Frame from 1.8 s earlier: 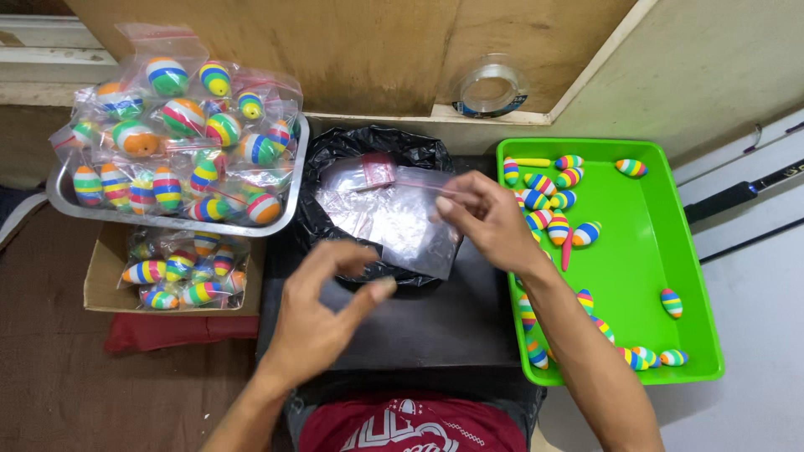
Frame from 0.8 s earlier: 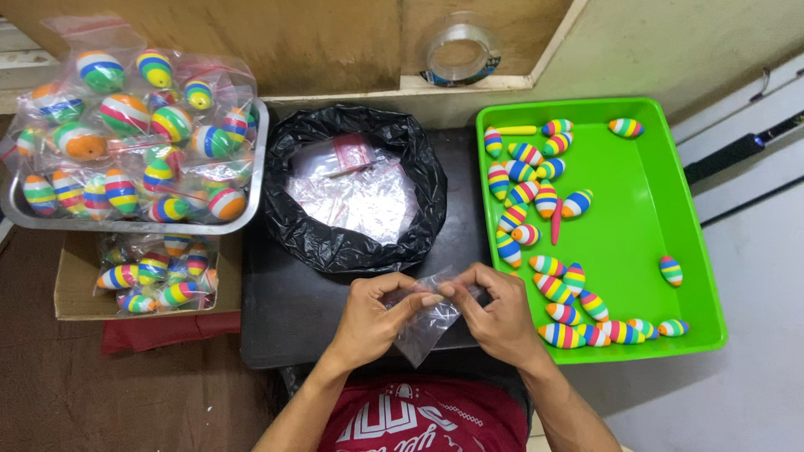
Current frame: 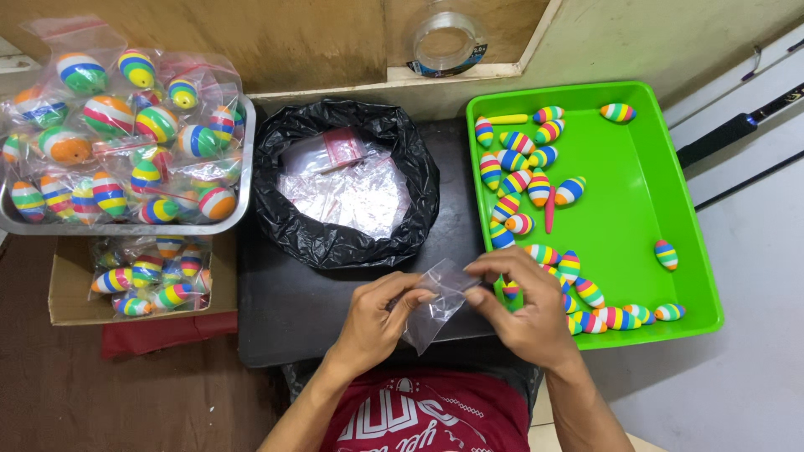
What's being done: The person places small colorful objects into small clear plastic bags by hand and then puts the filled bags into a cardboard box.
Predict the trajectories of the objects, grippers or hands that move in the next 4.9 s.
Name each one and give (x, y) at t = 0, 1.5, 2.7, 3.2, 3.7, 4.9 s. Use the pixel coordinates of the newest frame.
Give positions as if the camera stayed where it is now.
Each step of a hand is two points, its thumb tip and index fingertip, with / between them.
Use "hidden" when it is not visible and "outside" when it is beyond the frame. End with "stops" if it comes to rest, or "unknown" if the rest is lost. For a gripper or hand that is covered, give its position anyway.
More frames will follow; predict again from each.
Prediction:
small clear zip bag: (436, 304) (443, 259) (420, 234) (417, 198) (390, 187) (392, 195)
left hand: (426, 299)/(435, 298) (311, 428)/(303, 421) (428, 249)/(425, 214) (431, 212)/(419, 176) (410, 208)/(381, 156) (414, 217)/(388, 179)
right hand: (467, 297)/(470, 280) (463, 307)/(442, 291) (420, 292)/(424, 226) (422, 237)/(414, 193) (447, 202)/(467, 134) (441, 213)/(474, 140)

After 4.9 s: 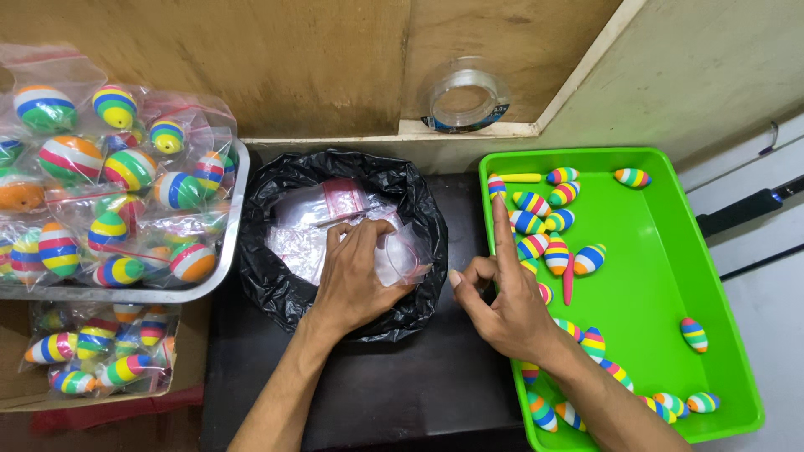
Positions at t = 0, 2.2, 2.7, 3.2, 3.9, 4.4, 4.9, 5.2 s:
small clear zip bag: (398, 255) (399, 253) (400, 253) (405, 252) (407, 255) (407, 255) (412, 257) (426, 250)
rainbow-striped oval float: (557, 255) (557, 255) (557, 255) (555, 256) (465, 244) (397, 263) (395, 271) (407, 275)
left hand: (423, 281)/(396, 238) (428, 278)/(391, 237) (424, 292)/(395, 229) (426, 284)/(398, 232) (427, 289)/(401, 233) (429, 286)/(405, 236) (416, 283)/(410, 244) (401, 258)/(412, 252)
right hand: (457, 282)/(500, 202) (593, 305)/(591, 284) (541, 256)/(535, 238) (528, 269)/(532, 246) (476, 265)/(470, 224) (423, 271)/(421, 249) (440, 266)/(432, 258) (464, 252)/(456, 244)

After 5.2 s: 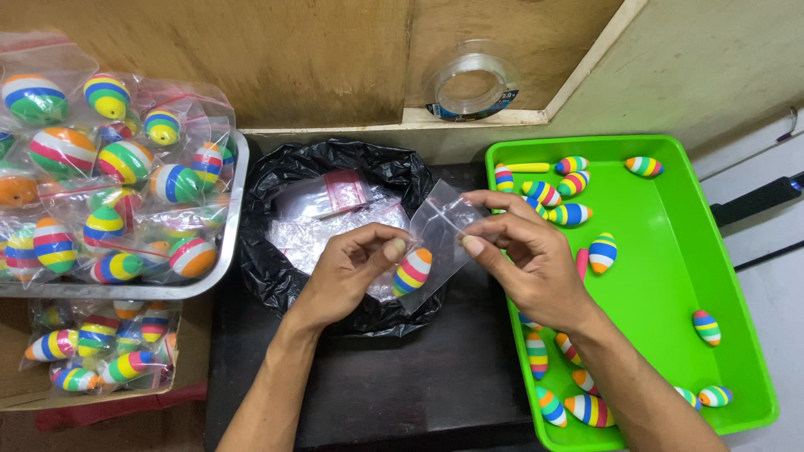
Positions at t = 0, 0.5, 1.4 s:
small clear zip bag: (430, 245) (428, 256) (430, 265)
right hand: (471, 247)/(461, 239) (468, 262)/(458, 258) (466, 258)/(472, 214)

